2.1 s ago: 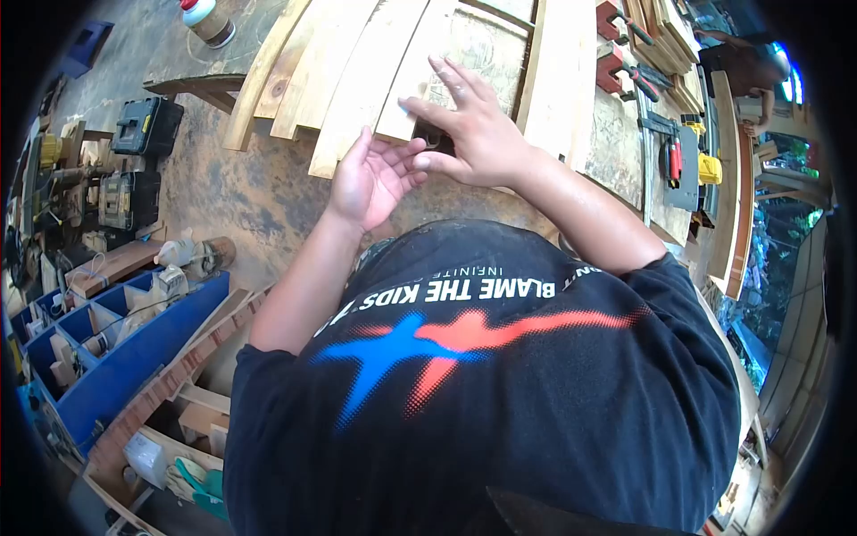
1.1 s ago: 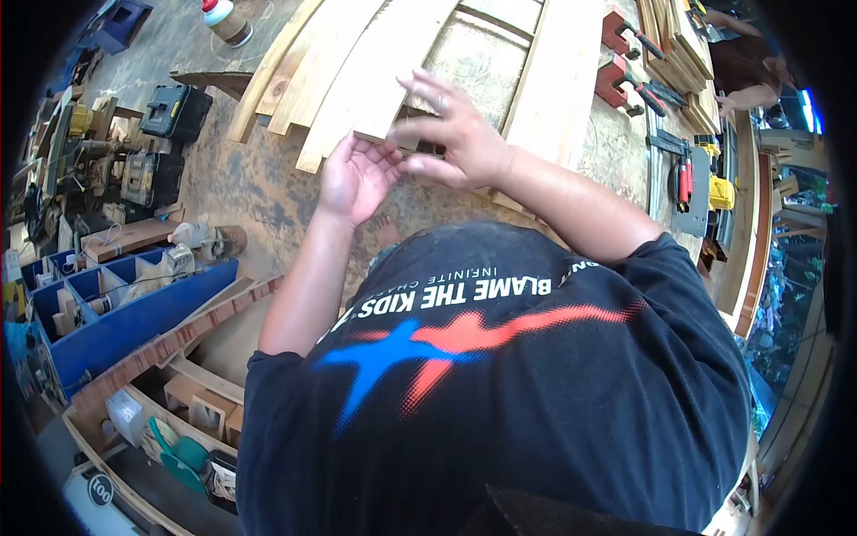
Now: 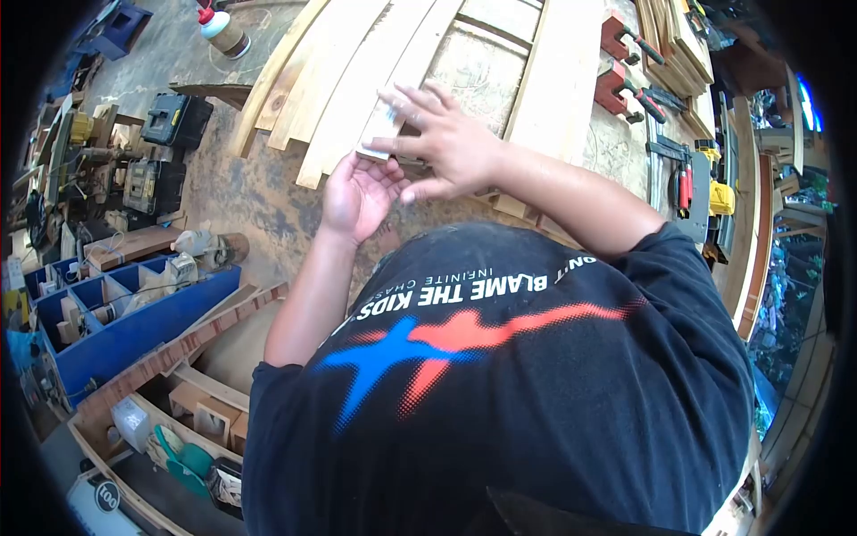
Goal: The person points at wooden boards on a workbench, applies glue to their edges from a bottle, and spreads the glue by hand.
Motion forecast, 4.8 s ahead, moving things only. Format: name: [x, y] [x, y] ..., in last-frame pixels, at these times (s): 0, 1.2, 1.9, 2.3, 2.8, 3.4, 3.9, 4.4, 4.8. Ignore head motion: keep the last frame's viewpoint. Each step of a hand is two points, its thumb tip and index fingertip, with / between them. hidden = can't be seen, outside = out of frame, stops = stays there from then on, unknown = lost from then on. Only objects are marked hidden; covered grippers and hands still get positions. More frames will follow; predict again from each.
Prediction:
left hand: [352, 151]/[380, 146] [360, 160]/[385, 159] [360, 161]/[385, 160] [359, 161]/[385, 160] [359, 162]/[388, 161] [366, 160]/[392, 163] [352, 152]/[376, 152] stops
right hand: [403, 199]/[372, 144] [416, 201]/[390, 141] [424, 159]/[394, 107] [453, 98]/[409, 58] [434, 135]/[431, 74] [452, 91]/[445, 18] [468, 107]/[440, 55] [446, 69]/[411, 29] [446, 68]/[395, 42]

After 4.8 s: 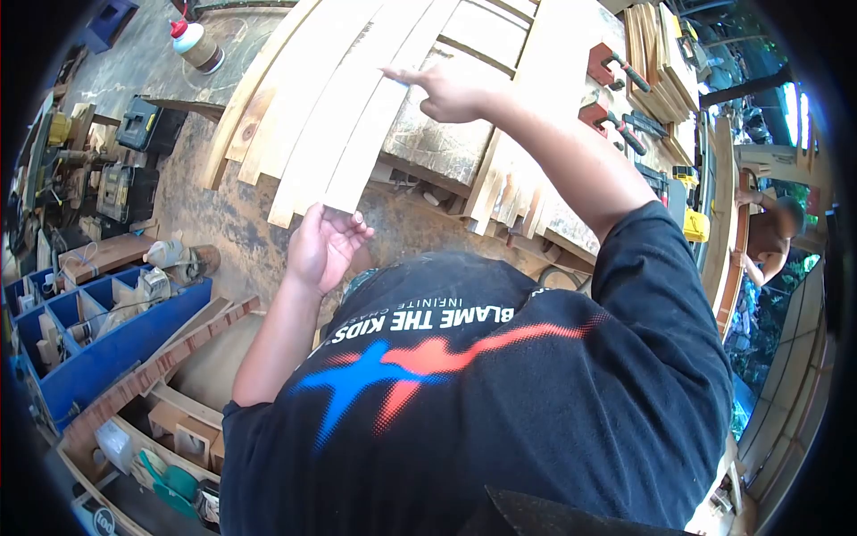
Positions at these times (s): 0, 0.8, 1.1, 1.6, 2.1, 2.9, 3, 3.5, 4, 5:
long narrow pale wooden strip: [384, 102] [389, 89] [391, 89] [391, 89] [400, 84] [392, 79] [392, 78] [396, 79] [402, 78] [394, 98]
left hand: [319, 201]/[347, 201] [320, 201]/[346, 202] [322, 205]/[346, 207] [321, 202]/[349, 207] [326, 201]/[350, 209] [322, 199]/[344, 203] [323, 198]/[346, 202] [332, 203]/[347, 215] [332, 200]/[360, 191] [321, 233]/[345, 222]
right hand: [424, 104]/[371, 76] [445, 119]/[380, 105] [447, 78]/[390, 53] [449, 95]/[389, 72] [460, 75]/[419, 40] [454, 56]/[418, 22] [447, 56]/[423, 17] [431, 118]/[440, 48] [471, 85]/[468, 21] [479, 114]/[427, 91]

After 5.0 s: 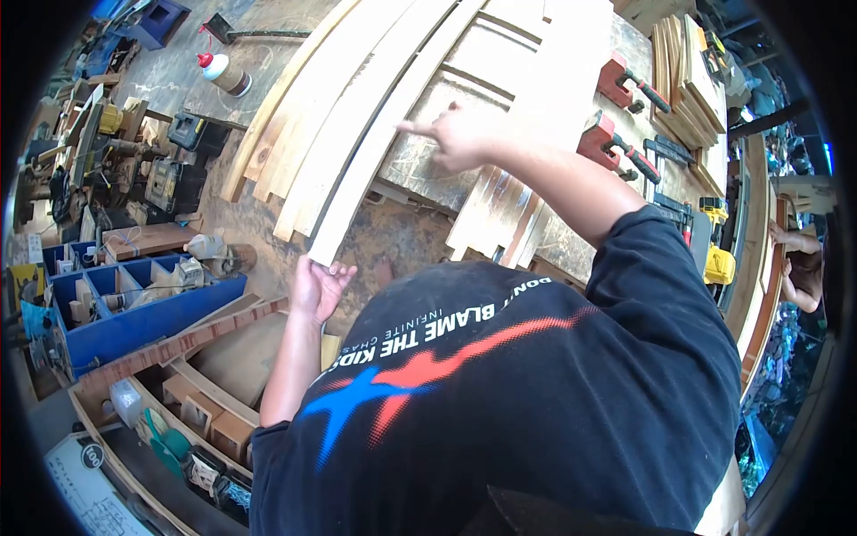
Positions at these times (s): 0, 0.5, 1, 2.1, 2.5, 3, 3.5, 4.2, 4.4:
long narrow pale wooden strip: [383, 129] [384, 133] [384, 135] [390, 136] [388, 134] [388, 138] [390, 147] [387, 161] [385, 161]
left hand: [312, 249]/[335, 241] [315, 248]/[339, 245] [319, 250]/[345, 249] [323, 254]/[345, 252] [322, 253]/[344, 250] [321, 254]/[344, 251] [325, 271]/[348, 269] [323, 285]/[343, 284] [324, 284]/[343, 281]
right hand: [455, 143]/[407, 122] [445, 103]/[405, 71] [459, 99]/[417, 64] [474, 79]/[429, 47] [453, 99]/[397, 80] [464, 74]/[413, 52] [455, 59]/[417, 38] [442, 80]/[421, 65] [458, 108]/[407, 85]

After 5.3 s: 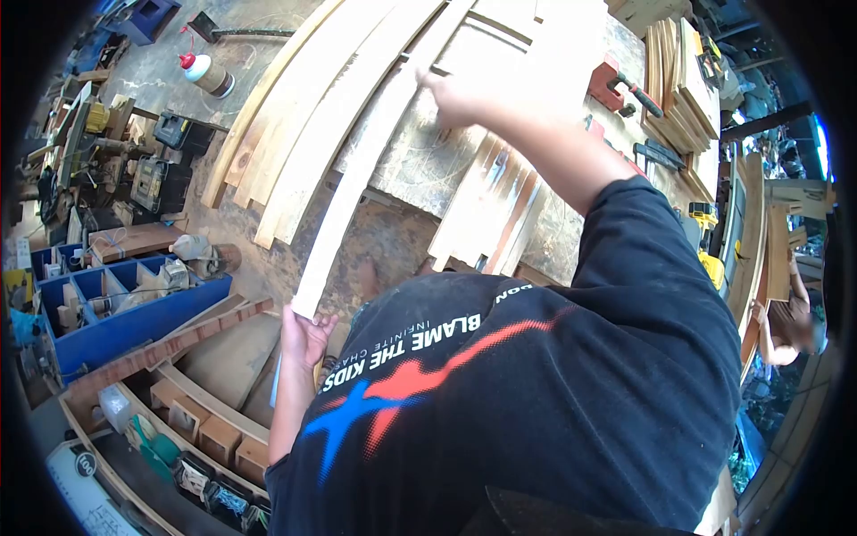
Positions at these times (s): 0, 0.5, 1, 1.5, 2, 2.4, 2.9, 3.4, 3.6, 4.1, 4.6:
right hand: [448, 110]/[415, 73] [451, 111]/[408, 87] [457, 99]/[417, 58] [460, 86]/[423, 47] [466, 75]/[427, 43] [463, 70]/[434, 40] [431, 92]/[428, 51] [420, 87]/[413, 45] [426, 71]/[429, 31] [438, 54]/[454, 17] [437, 54]/[443, 21]

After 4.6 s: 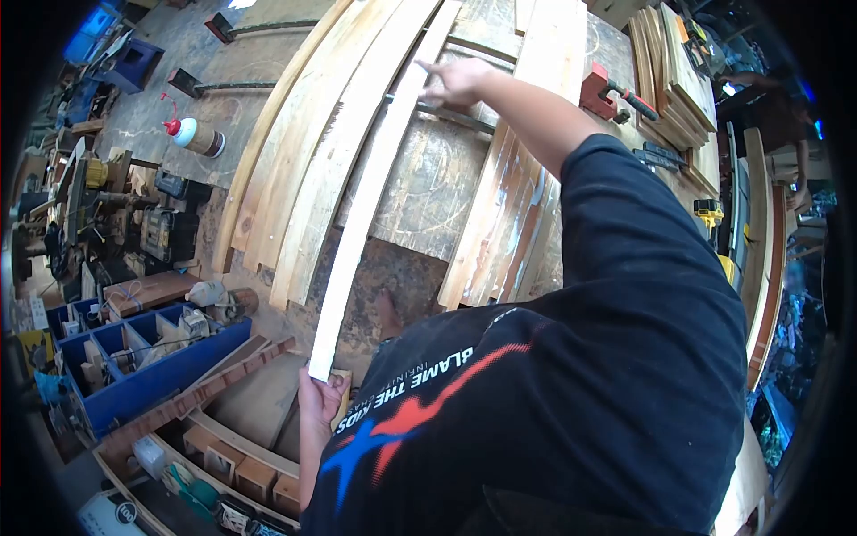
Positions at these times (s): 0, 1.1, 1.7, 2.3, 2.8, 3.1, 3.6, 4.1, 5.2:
long narrow pale wooden strip: [362, 206] [364, 208] [369, 202] [365, 197] [362, 194] [366, 191] stops
left hand: [311, 363]/[326, 362] [312, 372]/[327, 370] [314, 372]/[330, 370] [303, 362]/[318, 360] [296, 357]/[310, 357] [300, 358]/[315, 360] [297, 357]/[311, 358] stops
right hand: [421, 95]/[422, 56] [417, 93]/[422, 54] [419, 87]/[421, 50] [422, 62]/[440, 33] [436, 42]/[455, 21] [435, 39]/[454, 17] [444, 16]/[470, 3] [452, 14]/[477, 4] [429, 48]/[456, 27]

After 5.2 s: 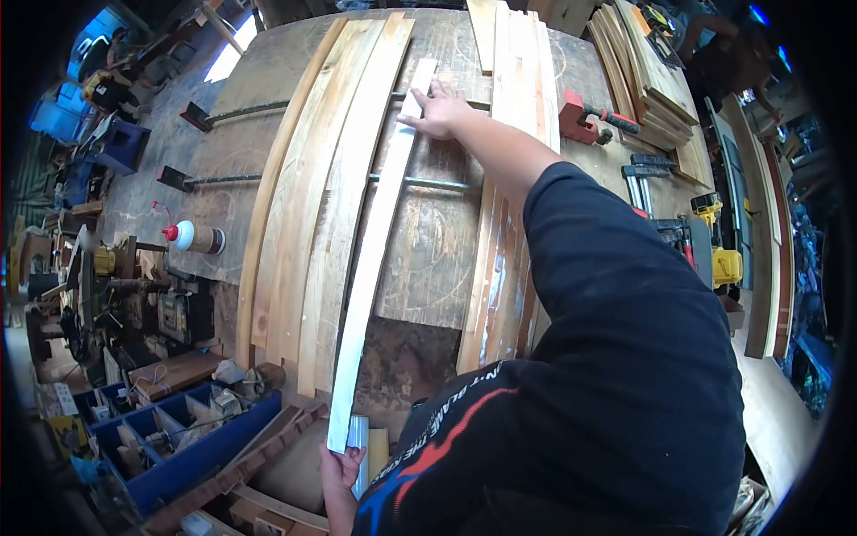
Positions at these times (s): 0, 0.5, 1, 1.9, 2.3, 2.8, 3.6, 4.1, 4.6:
long narrow pale wooden strip: [368, 263] [368, 264] [371, 257] [372, 256] [374, 256] [371, 263] [365, 279] [360, 306] [358, 332]
right hand: [400, 119]/[422, 87] [411, 109]/[416, 78] [411, 81]/[422, 60] [396, 80]/[415, 55] [400, 86]/[424, 61] [396, 103]/[412, 80] [385, 213]/[385, 167] [387, 301]/[360, 257] [378, 342]/[351, 290]

